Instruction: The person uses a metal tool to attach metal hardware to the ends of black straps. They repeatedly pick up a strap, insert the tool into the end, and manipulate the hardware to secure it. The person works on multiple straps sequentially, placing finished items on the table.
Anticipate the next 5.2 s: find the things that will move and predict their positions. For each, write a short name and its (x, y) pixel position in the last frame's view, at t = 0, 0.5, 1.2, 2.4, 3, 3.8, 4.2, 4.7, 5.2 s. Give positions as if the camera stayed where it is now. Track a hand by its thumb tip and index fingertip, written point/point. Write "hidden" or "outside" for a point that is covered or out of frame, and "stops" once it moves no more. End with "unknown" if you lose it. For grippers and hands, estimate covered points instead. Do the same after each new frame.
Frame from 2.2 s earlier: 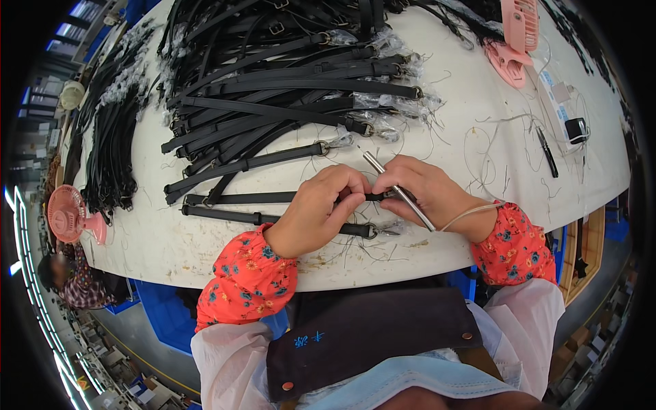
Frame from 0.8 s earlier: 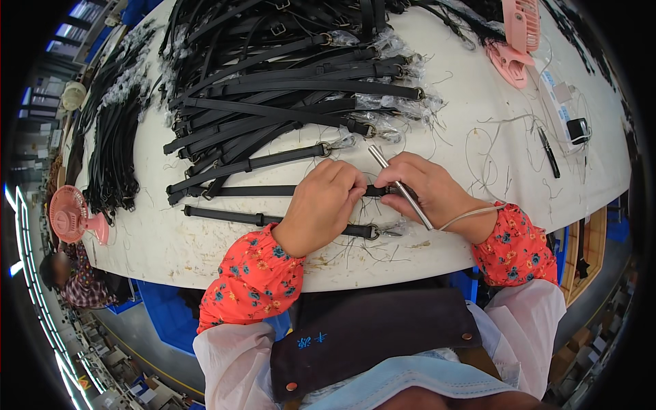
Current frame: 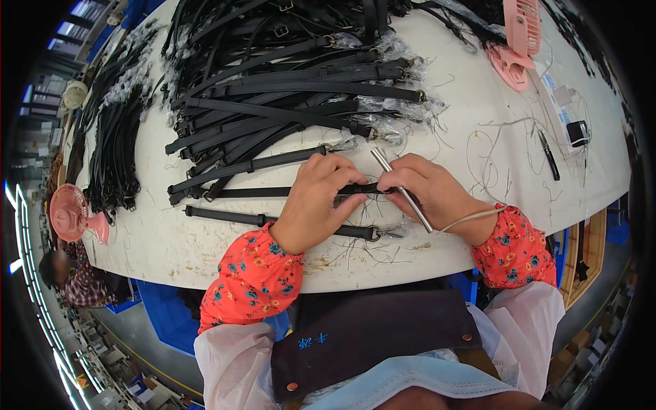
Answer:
silver corded pen-shaped tool: (402, 190) (400, 190) (495, 143) (549, 173) (509, 206) (444, 218) (424, 217) stops
black strap with metal clasp: (284, 192) (285, 193) (351, 183) (357, 179) (356, 182) (362, 194) (362, 197) (362, 198) (360, 212)
black thread snips: (549, 156) (549, 156) (549, 156) (549, 156) (498, 194) (423, 212) (407, 209) (406, 209) (406, 203)
left hand: (356, 199)/(361, 183) (355, 198)/(357, 184) (359, 190)/(360, 184) (354, 189)/(358, 183) (361, 190)/(364, 183) (369, 202)/(370, 192) (370, 205)/(372, 195) (371, 204)/(372, 196) (375, 213)/(378, 207)
right hand: (392, 198)/(384, 186) (391, 200)/(385, 185) (472, 127)/(472, 116) (534, 165)/(541, 157) (503, 214)/(499, 192) (409, 218)/(421, 191) (396, 214)/(407, 193) (396, 212)/(406, 193) (394, 209)/(406, 188)

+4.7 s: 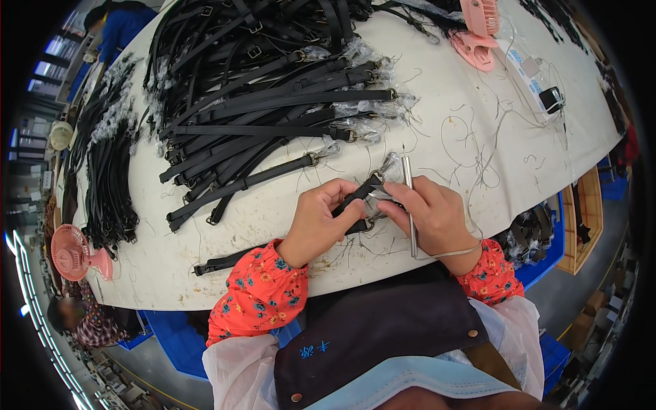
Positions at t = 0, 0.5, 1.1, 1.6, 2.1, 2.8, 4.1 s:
black strap with metal clasp: (353, 198) (352, 212) (354, 199) stops

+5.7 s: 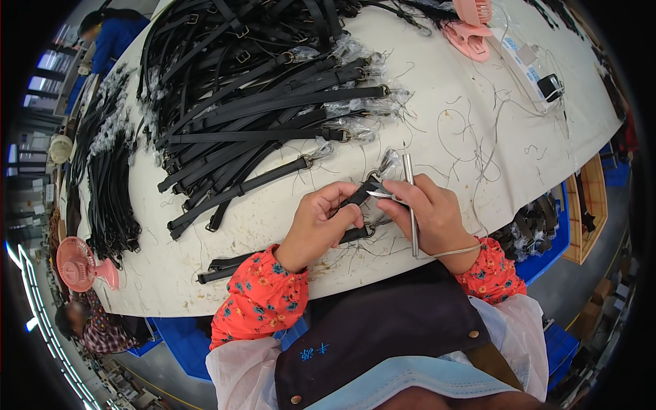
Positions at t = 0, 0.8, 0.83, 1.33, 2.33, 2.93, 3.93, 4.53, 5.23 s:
silver corded pen-shaped tool: (412, 205) (431, 194) (437, 190) (410, 189) (401, 188) (399, 200) (393, 198) (395, 202) (404, 192)
black strap with metal clasp: (352, 200) (351, 197) (351, 197) (350, 203) (263, 232) (266, 236) (263, 230) (260, 239) (324, 210)
black thread snips: (391, 197) (411, 184) (419, 180) (445, 137) stops
left hand: (356, 207)/(365, 195) (352, 206)/(364, 196) (352, 206)/(364, 196) (357, 208)/(366, 196) (344, 191)/(349, 189) (346, 191)/(348, 194) (311, 169)/(319, 170) (316, 171)/(321, 177) (286, 168)/(291, 171)
right hand: (383, 206)/(389, 185) (401, 188)/(409, 172) (407, 182)/(415, 167) (397, 193)/(390, 174) (377, 200)/(375, 184) (386, 206)/(377, 196) (380, 206)/(372, 196) (384, 205)/(371, 198) (393, 195)/(376, 186)

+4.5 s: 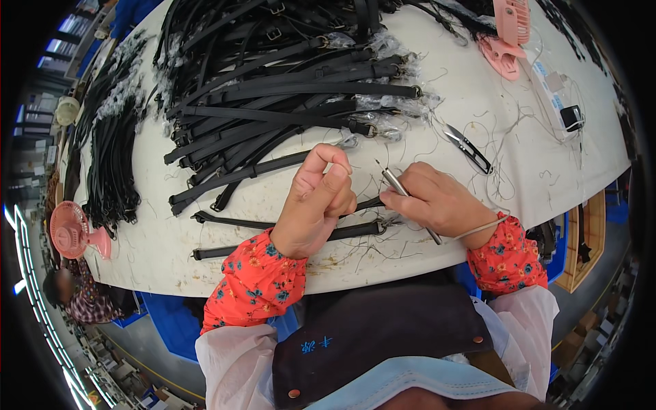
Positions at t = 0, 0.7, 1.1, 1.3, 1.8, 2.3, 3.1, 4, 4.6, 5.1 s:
silver corded pen-shaped tool: (412, 205) (422, 197) (412, 192) (415, 189) (443, 172) (431, 169) (426, 170) (444, 164) (445, 170) (436, 192)
black strap with metal clasp: (269, 225) (339, 204) (335, 193) (312, 197) (284, 202) (286, 203) (286, 203) (284, 202) (280, 207) (279, 208)
left hand: (340, 163)/(343, 170) (310, 155)/(314, 160) (300, 142)/(310, 147) (341, 175)/(337, 156) (356, 196)/(360, 187) (357, 186)/(357, 181) (355, 182)/(353, 177) (362, 196)/(363, 178) (362, 196)/(363, 183) (361, 197)/(362, 186)
right hand: (400, 207)/(390, 198) (411, 198)/(397, 187) (407, 193)/(392, 182) (404, 193)/(391, 179) (420, 174)/(402, 163) (405, 175)/(389, 184) (399, 177)/(386, 186) (419, 164)/(400, 164) (419, 171)/(399, 167) (404, 203)/(394, 193)

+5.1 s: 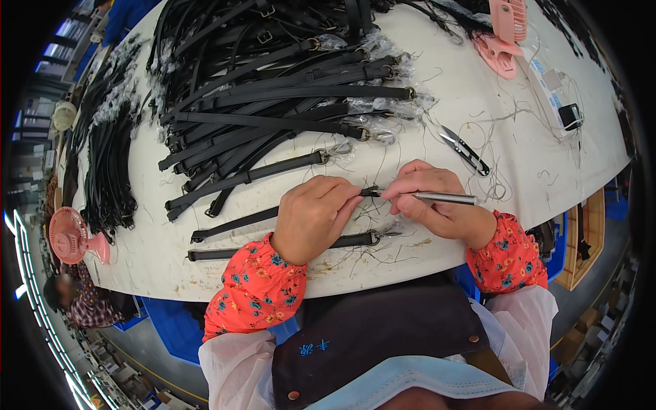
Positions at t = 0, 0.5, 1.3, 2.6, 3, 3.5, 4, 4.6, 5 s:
silver corded pen-shaped tool: (430, 196) (427, 198) (428, 198) (413, 185) (418, 179) (406, 183) (411, 176) (408, 201) (421, 183)
black strap with metal clasp: (273, 213) hidden hidden (275, 206) (275, 208) (357, 202) (362, 197) (273, 234) (273, 234)
black strap with metal clasp: (250, 175) (250, 175) (250, 175) (250, 175) (250, 175) (250, 175) (250, 175) (250, 175) (261, 188)
right hand: (397, 207)/(388, 197) (394, 209)/(385, 198) (395, 208)/(386, 196) (390, 194)/(384, 178) (392, 186)/(389, 169) (384, 193)/(381, 173) (392, 182)/(382, 167) (391, 204)/(381, 196) (397, 188)/(386, 167)

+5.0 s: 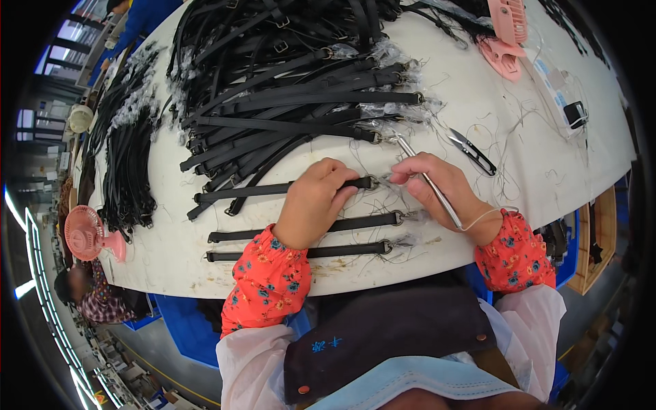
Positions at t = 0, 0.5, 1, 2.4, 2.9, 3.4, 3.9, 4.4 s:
silver corded pen-shaped tool: (429, 182) (451, 160) (433, 169) (439, 159) (435, 164) (429, 171) (436, 168) (442, 195)
black strap with metal clasp: (279, 189) (297, 194) (299, 194) (299, 193) (296, 192) (301, 193) (286, 193) (294, 194)
left hand: (349, 190)/(353, 173) (376, 198)/(381, 193) (373, 193)/(373, 190) (375, 196)/(378, 192) (364, 184)/(367, 167) (373, 193)/(375, 189) (352, 178)/(350, 168) (359, 212)/(357, 207)
right hand: (407, 187)/(397, 169) (428, 155)/(409, 147) (407, 173)/(402, 198) (418, 157)/(403, 177) (413, 164)/(401, 183) (406, 176)/(396, 191) (409, 173)/(397, 186) (412, 204)/(397, 203)

